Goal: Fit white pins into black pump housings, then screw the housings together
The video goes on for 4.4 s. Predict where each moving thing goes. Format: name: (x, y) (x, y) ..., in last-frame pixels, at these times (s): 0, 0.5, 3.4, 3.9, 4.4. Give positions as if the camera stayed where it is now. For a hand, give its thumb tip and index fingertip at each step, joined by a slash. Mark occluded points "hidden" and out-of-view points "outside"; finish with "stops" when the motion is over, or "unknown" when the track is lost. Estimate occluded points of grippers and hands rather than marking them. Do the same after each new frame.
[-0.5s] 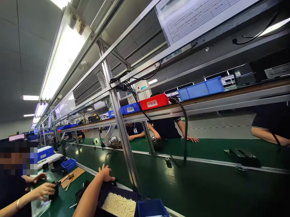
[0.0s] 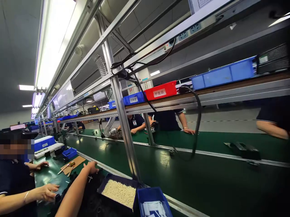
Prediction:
left hand: (98, 170)/(97, 167) outside unknown

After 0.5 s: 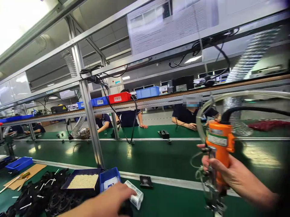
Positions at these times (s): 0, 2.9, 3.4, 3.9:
orange electric screwdriver: hidden (211, 149) (229, 142) (212, 144)
black pump housing: (126, 209) hidden outside outside

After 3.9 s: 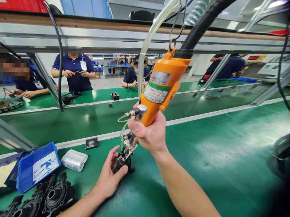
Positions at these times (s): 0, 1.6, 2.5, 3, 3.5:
orange electric screwdriver: (156, 93) (166, 97) (178, 93) (185, 90) (157, 94)
left hand: (126, 166)/(119, 148) (131, 166)/(125, 148) (133, 169)/(123, 146) (135, 172)/(128, 151) (137, 175)/(131, 153)
right hand: (124, 119)/(135, 110) (123, 133)/(134, 108) unknown

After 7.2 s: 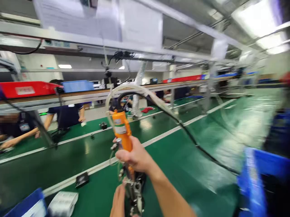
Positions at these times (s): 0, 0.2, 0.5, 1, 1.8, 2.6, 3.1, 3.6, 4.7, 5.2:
orange electric screwdriver: (123, 134) (123, 134) (121, 133) (124, 131) (122, 129) (118, 134) (119, 133) (120, 131) (129, 128) (128, 127)
black pump housing: outside outside outside outside (111, 195) (110, 196) (112, 194) (109, 197) (114, 203) (113, 199)
right hand: (115, 156)/(120, 147) (113, 150)/(117, 142) (109, 150)/(113, 141) (108, 151)/(113, 135) (106, 149)/(114, 132) (103, 151)/(111, 141) unknown

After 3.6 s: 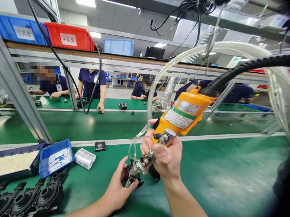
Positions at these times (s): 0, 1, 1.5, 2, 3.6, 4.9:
orange electric screwdriver: (178, 119) (199, 119) (187, 118) (167, 119) (179, 119) (213, 122)
black pump housing: (131, 176) (136, 185) (137, 181) (136, 180) (131, 168) (164, 191)
left hand: (136, 180)/(129, 158) (142, 189)/(131, 159) (144, 190)/(137, 165) (144, 190)/(139, 164) (132, 172)/(124, 154) (156, 194)/(143, 159)
right hand: (150, 142)/(151, 125) (169, 141)/(164, 122) (160, 134)/(157, 122) (138, 138)/(147, 127) (154, 137)/(155, 125) (179, 141)/(178, 125)

